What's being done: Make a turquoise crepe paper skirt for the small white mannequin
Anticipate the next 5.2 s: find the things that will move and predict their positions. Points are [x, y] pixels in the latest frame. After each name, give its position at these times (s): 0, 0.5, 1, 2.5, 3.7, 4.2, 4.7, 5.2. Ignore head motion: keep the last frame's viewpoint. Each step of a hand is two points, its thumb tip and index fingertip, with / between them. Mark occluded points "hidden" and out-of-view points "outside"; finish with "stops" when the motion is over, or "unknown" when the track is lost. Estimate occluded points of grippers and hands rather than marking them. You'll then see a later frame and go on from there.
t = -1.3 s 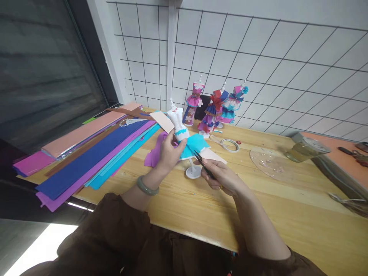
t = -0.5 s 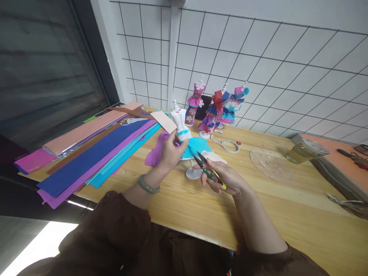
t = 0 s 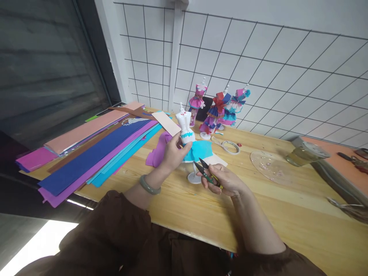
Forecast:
yellow and black thread snips: [208, 174] [217, 164] [215, 160] [206, 168] [206, 172] [204, 169] stops
left hand: [192, 143]/[189, 132] [191, 141]/[188, 132] [190, 141]/[184, 126] [189, 143]/[182, 126] [191, 144]/[186, 128] [192, 144]/[186, 128] [190, 143]/[186, 129] [192, 144]/[189, 131]
right hand: [208, 166]/[199, 180] [215, 168]/[207, 174] [217, 154]/[205, 160] [207, 157]/[196, 170] [205, 158]/[191, 166] [203, 158]/[193, 164] [202, 157]/[194, 166] [203, 158]/[195, 168]

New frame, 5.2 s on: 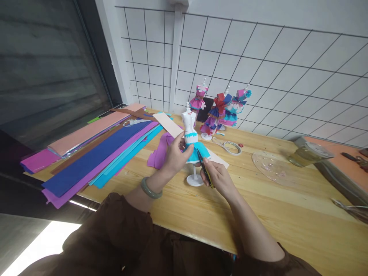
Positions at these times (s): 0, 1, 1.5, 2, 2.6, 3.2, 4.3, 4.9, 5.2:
right hand: [204, 159]/[196, 169] [204, 158]/[198, 169] [205, 157]/[200, 173] [206, 157]/[202, 174] [206, 157]/[206, 179] stops

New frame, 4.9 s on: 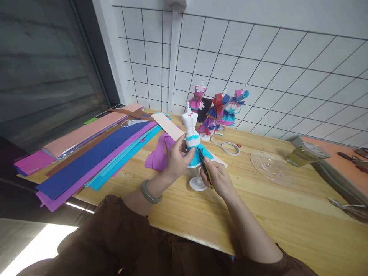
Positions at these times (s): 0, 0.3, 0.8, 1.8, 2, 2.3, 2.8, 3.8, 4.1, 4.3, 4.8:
small white mannequin with turquoise skirt: [193, 143] [194, 144] [195, 144] [189, 146] [190, 145] [189, 145] [190, 147] [201, 160] [197, 156] [194, 154] [183, 155]
yellow and black thread snips: [205, 169] [205, 168] [206, 168] [239, 156] [244, 159] [239, 159] [238, 163] [215, 159] [225, 157] [228, 158] hidden
turquoise crepe paper offcut: hidden hidden hidden [222, 159] [223, 164] [224, 175] [226, 175] [219, 193] stops
left hand: [195, 148]/[191, 134] [196, 150]/[193, 137] [196, 150]/[193, 136] [191, 144]/[189, 137] [193, 147]/[190, 138] [193, 149]/[190, 139] [192, 148]/[189, 140] [201, 163]/[204, 151] [197, 159]/[199, 149] [194, 156]/[196, 147] [179, 151]/[189, 141]
right hand: [205, 158]/[205, 181] [205, 158]/[205, 180] [203, 157]/[207, 180] [246, 147]/[232, 150] [252, 151]/[240, 152] [242, 152]/[238, 157] [240, 156]/[238, 156] [216, 153]/[212, 165] [226, 151]/[221, 163] [228, 150]/[220, 159] [217, 156]/[217, 152]

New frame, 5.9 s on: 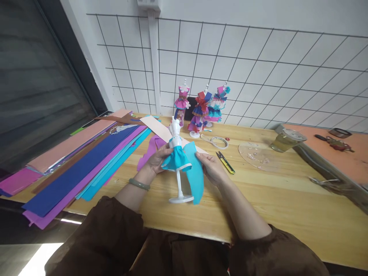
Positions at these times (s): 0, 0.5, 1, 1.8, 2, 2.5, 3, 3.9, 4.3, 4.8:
small white mannequin with turquoise skirt: [177, 151] [171, 145] [167, 143] [168, 140] [171, 144] [178, 147] stops
turquoise crepe paper offcut: [194, 172] [190, 167] [190, 164] [188, 160] [191, 163] hidden hidden hidden hidden hidden
left hand: [174, 150]/[181, 142] [168, 142]/[172, 137] [165, 140]/[167, 136] [168, 141]/[169, 134] [172, 144]/[172, 136] [182, 147]/[179, 139] stops
right hand: [196, 154]/[192, 161] [196, 168]/[194, 168] [197, 167]/[197, 167] [198, 166]/[200, 166] [200, 158]/[201, 158] [186, 167]/[180, 162] [186, 166]/[182, 165] [184, 167]/[180, 167] stops

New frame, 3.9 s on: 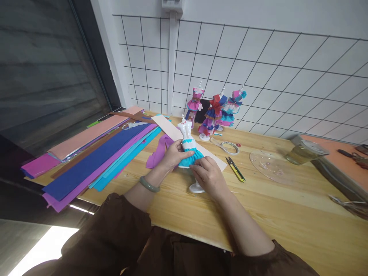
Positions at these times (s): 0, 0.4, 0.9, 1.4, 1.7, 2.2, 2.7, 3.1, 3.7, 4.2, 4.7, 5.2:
small white mannequin with turquoise skirt: [190, 149] [190, 149] [189, 149] [190, 149] [190, 150] [200, 158] [217, 151] [213, 151] [214, 151] [215, 150] [226, 148] [221, 148]
left hand: [195, 152]/[191, 141] [195, 152]/[191, 141] [194, 151]/[191, 142] [195, 152]/[191, 141] [196, 153]/[193, 142] [202, 159]/[204, 149] [201, 157]/[201, 146] [199, 158]/[201, 156] [198, 159]/[201, 158] [195, 157]/[198, 153] [208, 162]/[204, 167] [209, 166]/[204, 168]
right hand: [193, 169]/[189, 168] [193, 169]/[189, 169] [193, 169]/[188, 169] [192, 170]/[188, 169] [199, 166]/[197, 161] [203, 158]/[200, 158] [221, 148]/[215, 151] [217, 150]/[212, 151] [218, 150]/[212, 151] [220, 149]/[214, 148] [228, 152]/[226, 147] [224, 152]/[220, 149]

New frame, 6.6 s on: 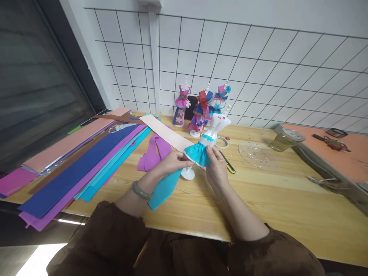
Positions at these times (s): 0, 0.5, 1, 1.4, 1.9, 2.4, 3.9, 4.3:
left hand: [195, 165]/[195, 162] [196, 165]/[196, 164] [188, 154]/[187, 154] [193, 157]/[187, 166] [196, 164]/[192, 166] [185, 153]/[186, 152] [181, 147]/[183, 145] [182, 147]/[185, 145]
right hand: [208, 147]/[205, 144] [208, 147]/[204, 146] [215, 144]/[211, 143] [210, 148]/[209, 143] [208, 147]/[205, 144] [210, 148]/[208, 143] [206, 149]/[215, 136] [206, 149]/[217, 136]

